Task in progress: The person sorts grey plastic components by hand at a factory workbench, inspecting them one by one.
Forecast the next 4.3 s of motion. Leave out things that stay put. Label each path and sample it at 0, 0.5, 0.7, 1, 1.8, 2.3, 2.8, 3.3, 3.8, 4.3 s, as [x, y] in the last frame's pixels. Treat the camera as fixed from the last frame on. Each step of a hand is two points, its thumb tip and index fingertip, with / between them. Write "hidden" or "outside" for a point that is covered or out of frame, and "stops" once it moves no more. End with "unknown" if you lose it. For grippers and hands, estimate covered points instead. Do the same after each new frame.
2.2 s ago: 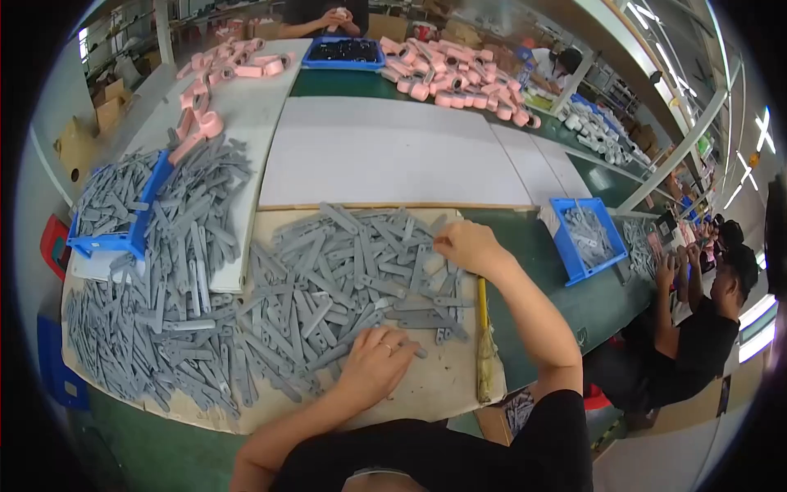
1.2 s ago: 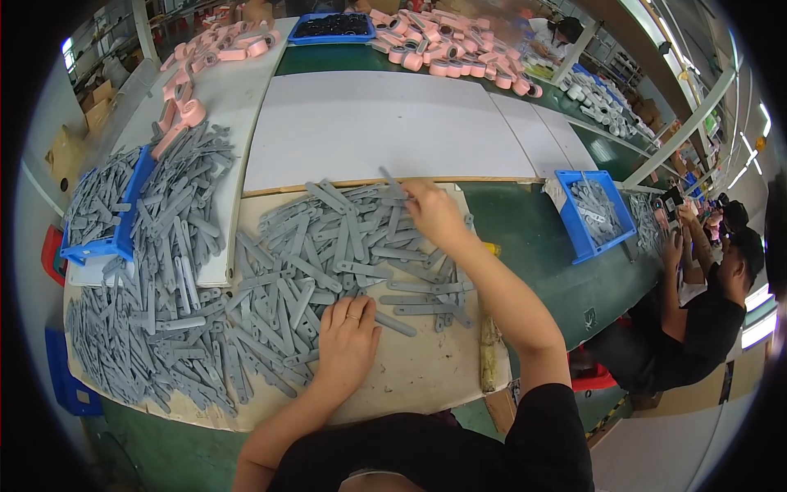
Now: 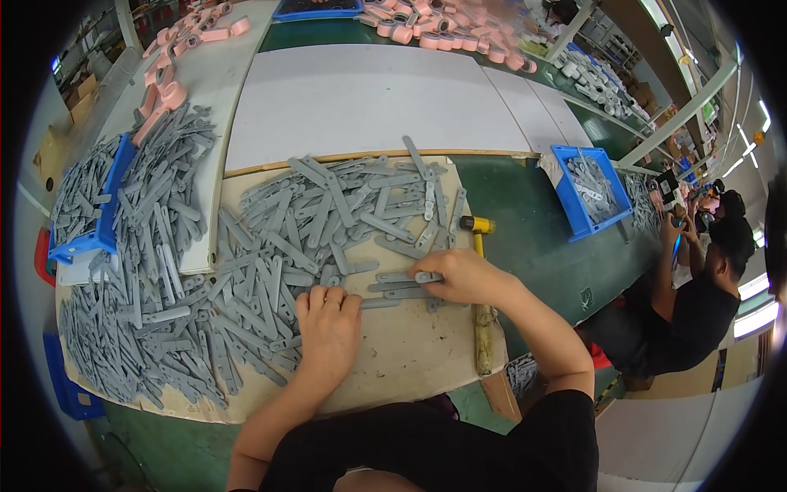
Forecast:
bunch of grey plastic strips: [424, 278] [409, 271] [409, 267] [445, 248] [454, 236] [459, 237] [455, 253] [457, 253] [448, 241] [444, 196]
right hand: [431, 285]/[417, 271] [405, 285]/[406, 268] [406, 283]/[408, 264] [438, 266]/[443, 260] [446, 242]/[448, 233] [449, 251]/[458, 248] [448, 261]/[448, 248] [455, 268]/[469, 257] [434, 255]/[434, 261] [438, 208]/[450, 195]

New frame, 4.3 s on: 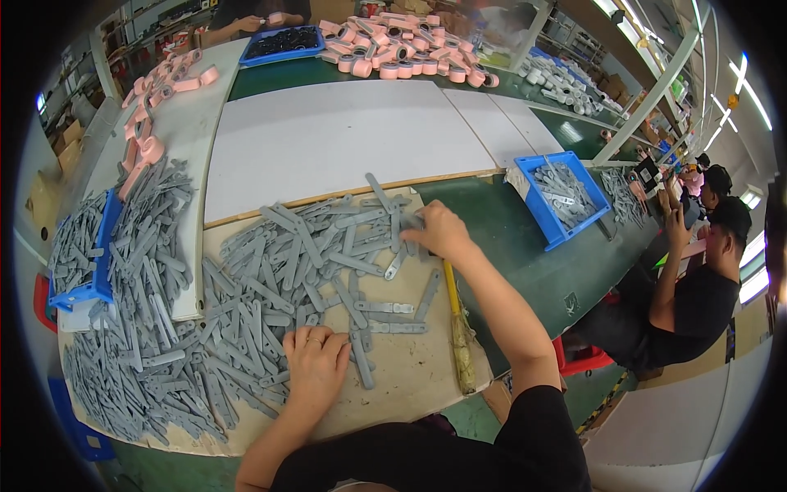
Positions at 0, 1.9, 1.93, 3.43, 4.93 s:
bunch of grey plastic strips: [414, 224] [399, 222] [403, 222] [386, 211] [356, 238]
right hand: [409, 237]/[421, 222] [398, 242]/[391, 234] [403, 243]/[393, 233] [378, 225]/[381, 227] [361, 254]/[360, 237]

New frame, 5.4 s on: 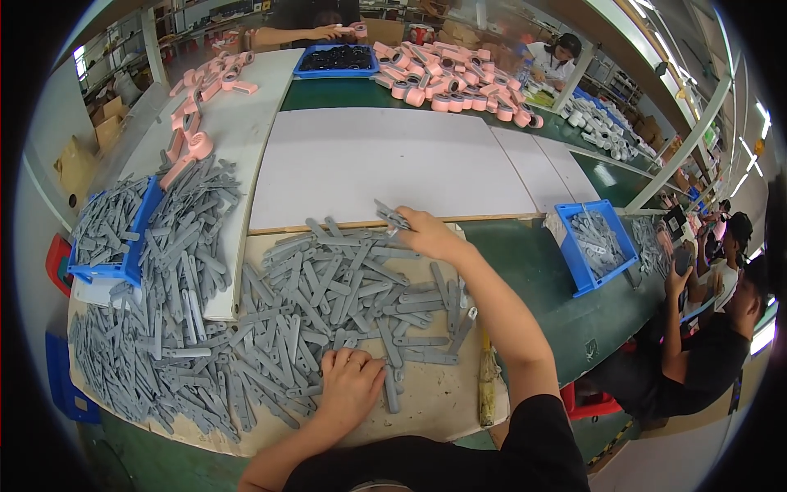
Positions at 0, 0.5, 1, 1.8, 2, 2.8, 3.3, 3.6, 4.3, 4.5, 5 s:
bunch of grey plastic strips: [395, 219] [368, 246] [363, 224] [401, 243] [351, 306] [347, 269] [341, 292] [348, 269] [320, 291] [339, 268] [297, 281]
left hand: [382, 375]/[382, 367] [381, 372]/[380, 364] [382, 373]/[382, 365] [384, 377]/[384, 362] [385, 376]/[382, 353] [355, 358]/[342, 334] [385, 372]/[387, 354] [393, 380]/[396, 364] [393, 377]/[394, 363] [401, 383]/[404, 370] [408, 391]/[414, 380]
right hand: [393, 237]/[391, 230] [364, 266]/[381, 252] [360, 240]/[368, 241] [393, 266]/[397, 245] [353, 327]/[334, 290] [353, 278]/[347, 256] [356, 295]/[346, 281] [348, 285]/[345, 269] [331, 304]/[323, 292] [337, 287]/[337, 268] [294, 295]/[290, 273]

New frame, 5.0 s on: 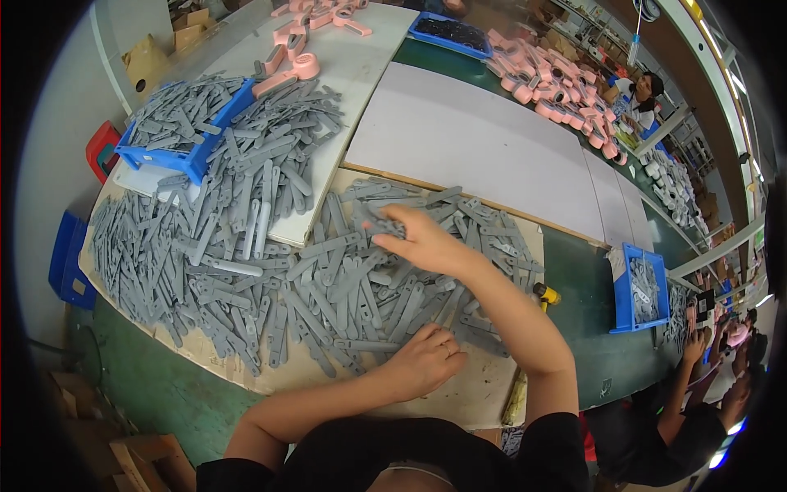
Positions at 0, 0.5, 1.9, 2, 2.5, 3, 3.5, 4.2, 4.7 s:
bunch of grey plastic strips: [386, 226] [334, 333] [319, 347] [316, 345] [400, 282] [369, 287] [341, 284] [415, 275] [390, 263]
left hand: [450, 368]/[460, 359] [455, 365]/[464, 350] [465, 417]/[485, 405] [465, 420]/[484, 408] [357, 363]/[375, 344] [274, 308]/[278, 298] [305, 315]/[301, 296] [280, 259]/[281, 254] [337, 283]/[325, 267]
right hand: [380, 239]/[379, 217] [349, 328]/[335, 318] [324, 363]/[331, 334] [324, 363]/[332, 336] [387, 303]/[396, 281] [373, 301]/[374, 276] [341, 300]/[359, 284] [386, 257]/[378, 261] [383, 235]/[377, 220]

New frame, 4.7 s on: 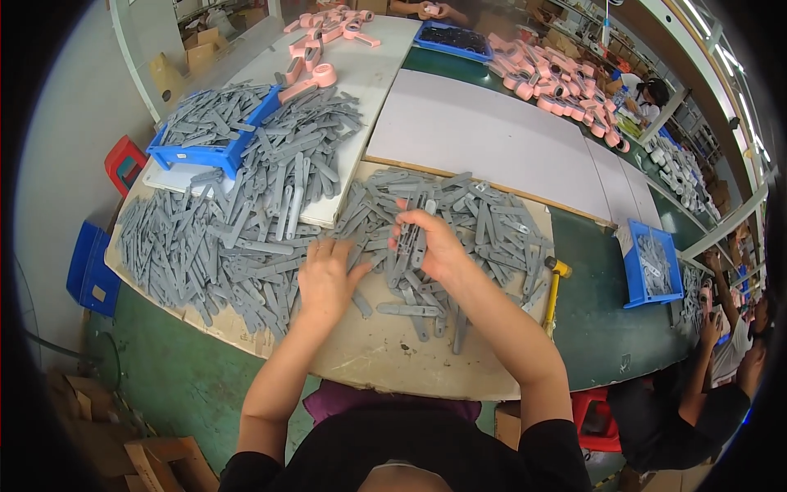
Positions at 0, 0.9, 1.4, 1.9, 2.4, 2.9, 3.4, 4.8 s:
bunch of grey plastic strips: [409, 241] [437, 241] [441, 237] [491, 255] [410, 236] [404, 249] [436, 211] [511, 216]
grey plastic strip: hidden [379, 240] [413, 232] hidden hidden hidden hidden hidden
grey plastic strip: hidden hidden hidden hidden hidden [360, 238] [406, 215] hidden
left hand: [362, 262]/[351, 247] [356, 246]/[356, 238] [397, 245]/[389, 230] [365, 263]/[368, 240] [353, 246]/[356, 230] [353, 243]/[348, 234] [403, 222]/[403, 221] [455, 231]/[454, 226]
right hand: [402, 214]/[396, 204] [420, 221]/[419, 212] [425, 205]/[420, 212] [479, 236]/[479, 232] [428, 247]/[422, 235] [416, 251]/[412, 241] [422, 222]/[417, 213] [503, 203]/[503, 197]

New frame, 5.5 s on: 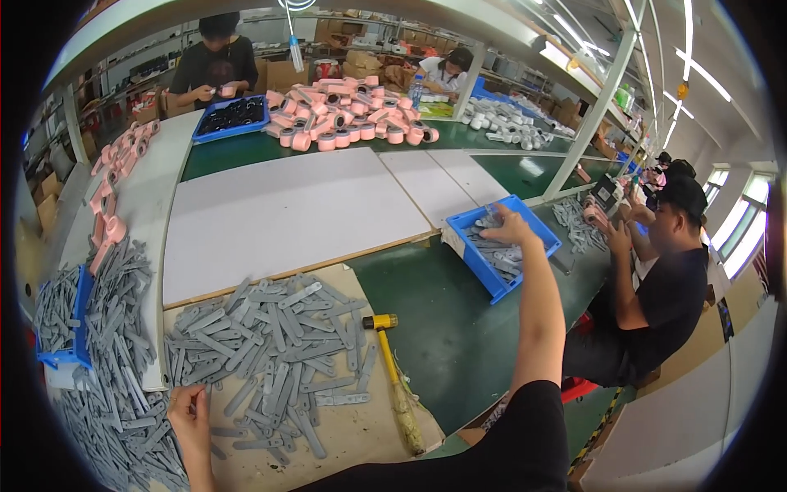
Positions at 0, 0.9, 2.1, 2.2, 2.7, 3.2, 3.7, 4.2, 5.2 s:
pile of grey plastic strips: [271, 338] [263, 328] [249, 324] stops
bunch of grey plastic strips: hidden hidden hidden [268, 337] [246, 344] [247, 340] [247, 352] [245, 363] [295, 403]
grey plastic strip: hidden hidden hidden hidden [235, 433] [237, 430] [229, 428] [216, 402] [263, 419]
left hand: [200, 396]/[199, 393] [243, 385]/[236, 347] [195, 374]/[204, 350] [239, 418]/[238, 401] [239, 449]/[225, 436] [233, 446]/[223, 441] [223, 439]/[216, 436] [228, 429]/[222, 423] [244, 425]/[236, 416]
right hand: [482, 236]/[493, 205] [305, 348]/[290, 310] [269, 336]/[268, 329] [277, 334]/[278, 325] [248, 348]/[250, 337] [251, 351]/[250, 335] [244, 359]/[249, 346] [230, 361]/[238, 365] [306, 413]/[315, 393]

